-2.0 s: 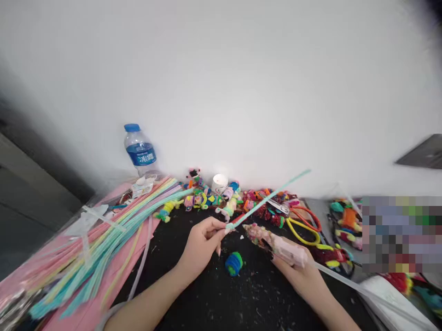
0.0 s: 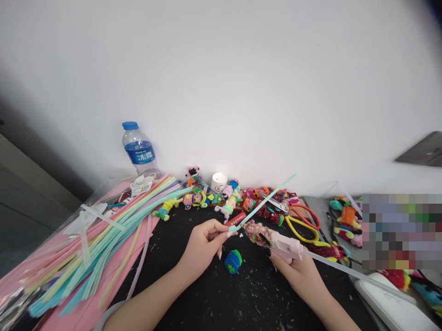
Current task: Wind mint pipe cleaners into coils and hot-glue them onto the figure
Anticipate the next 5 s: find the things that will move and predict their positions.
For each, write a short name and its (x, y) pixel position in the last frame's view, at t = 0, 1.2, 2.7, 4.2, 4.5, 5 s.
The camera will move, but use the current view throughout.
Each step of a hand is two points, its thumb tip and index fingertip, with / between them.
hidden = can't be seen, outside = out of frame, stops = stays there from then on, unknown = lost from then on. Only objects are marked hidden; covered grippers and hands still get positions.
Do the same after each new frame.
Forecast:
mint pipe cleaner: (262, 203) (252, 212) (259, 206) (297, 249) stops
pink hot glue gun: (280, 244) (279, 242) (283, 238) (255, 245) stops
left hand: (232, 231)/(229, 236) (232, 231)/(230, 236) (230, 231)/(229, 236) (243, 252)/(242, 257) (244, 261)/(245, 269) (249, 272)/(255, 282)
right hand: (270, 250)/(265, 249) (271, 250)/(276, 263) (273, 246)/(270, 247) (285, 240)/(288, 267) (283, 240)/(288, 271) (281, 242)/(274, 270)

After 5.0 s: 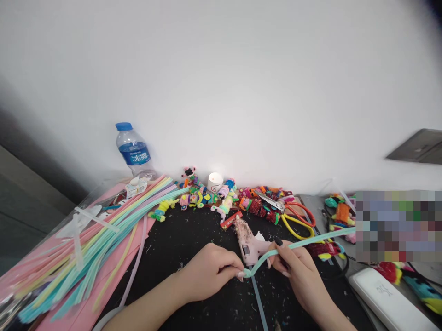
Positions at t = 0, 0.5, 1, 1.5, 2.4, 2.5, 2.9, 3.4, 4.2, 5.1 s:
mint pipe cleaner: (294, 246) (293, 252) (298, 260) (293, 246) (288, 244) (288, 245) (290, 243) (291, 244) (296, 259) (301, 268)
left hand: (244, 270)/(250, 280) (244, 272)/(247, 281) (245, 277)/(246, 284) (241, 255)/(238, 257) (234, 242)/(240, 248) (233, 240)/(237, 247) (238, 253)/(240, 265) (237, 263)/(245, 269) (241, 277)/(242, 285) (241, 276)/(238, 287)
right hand: (276, 240)/(269, 267) (270, 246)/(266, 274) (264, 256)/(265, 282) (281, 238)/(275, 257) (274, 237)/(265, 248) (274, 237)/(265, 250) (274, 236)/(272, 259) (271, 239)/(270, 262) (263, 252)/(257, 282) (257, 262)/(260, 290)

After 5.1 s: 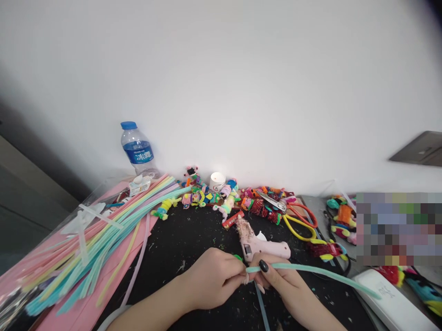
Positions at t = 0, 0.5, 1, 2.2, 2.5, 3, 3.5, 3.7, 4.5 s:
mint pipe cleaner: (304, 268) (300, 251) (296, 248) (295, 249) (297, 252) (298, 257) (298, 257) (299, 251) (300, 251)
left hand: (244, 275)/(241, 285) (246, 264)/(247, 266) (236, 243)/(242, 249) (242, 252)/(242, 259) (244, 260)/(248, 268) (248, 274)/(251, 283) (248, 278)/(247, 284) (245, 259)/(245, 264) (239, 252)/(241, 232)
right hand: (260, 261)/(263, 289) (273, 242)/(268, 266) (272, 240)/(267, 258) (272, 241)/(263, 257) (270, 245)/(258, 255) (265, 251)/(253, 274) (263, 252)/(256, 276) (272, 243)/(263, 255) (275, 241)/(266, 251)

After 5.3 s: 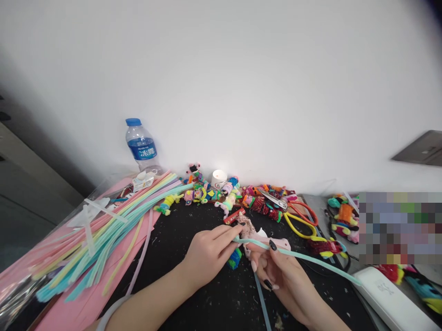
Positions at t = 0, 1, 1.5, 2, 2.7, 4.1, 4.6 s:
left hand: (235, 243)/(244, 227) (239, 254)/(249, 242) (238, 249)/(244, 234) (235, 245)/(242, 234) (237, 242)/(244, 233) (248, 262)/(250, 270) (248, 269)/(240, 257)
right hand: (266, 244)/(249, 251) (268, 242)/(252, 253) (269, 241)/(255, 255) (269, 239)/(254, 252) (270, 238)/(258, 254) (268, 242)/(253, 266) (263, 247)/(251, 271)

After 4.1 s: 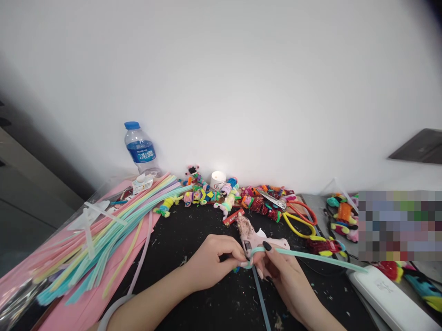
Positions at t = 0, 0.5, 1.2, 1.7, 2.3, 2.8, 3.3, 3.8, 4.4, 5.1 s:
mint pipe cleaner: (297, 254) (298, 257) (277, 235) (309, 257) (312, 264) (317, 270) (320, 274) (294, 280) (287, 278) (302, 272)
left hand: (247, 262)/(249, 270) (247, 269)/(239, 257) (250, 277)/(241, 260) (251, 273)/(246, 269) (252, 275)/(249, 267) (249, 265)/(248, 262) (246, 249)/(253, 260) (248, 254)/(248, 247) (249, 258)/(248, 255) (249, 263)/(251, 254)
right hand: (267, 242)/(252, 266) (261, 247)/(250, 271) (261, 252)/(259, 280) (257, 254)/(265, 278) (256, 254)/(263, 276) (253, 256)/(263, 276) (258, 252)/(265, 272) (257, 253)/(261, 274) (257, 254)/(259, 274) (261, 250)/(262, 261)

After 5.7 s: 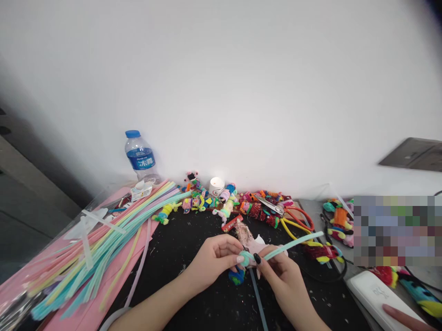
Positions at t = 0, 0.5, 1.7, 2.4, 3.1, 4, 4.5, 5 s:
mint pipe cleaner: (280, 250) (268, 232) (234, 203) (232, 201) (226, 197) (239, 202) (239, 202) (232, 200)
pink hot glue gun: (250, 244) (250, 244) (271, 244) (270, 243) (267, 243) (272, 244) stops
left hand: (246, 259)/(243, 251) (243, 254)/(240, 250) (229, 235)/(227, 230) (229, 234)/(227, 230) (225, 228)/(223, 225) (230, 235)/(228, 232) (229, 236)/(228, 232) (227, 233)/(225, 229)
right hand: (256, 256)/(257, 266) (266, 249)/(261, 253) (262, 253)/(257, 242) (263, 251)/(256, 241) (260, 251)/(253, 241) (261, 252)/(256, 239) stops

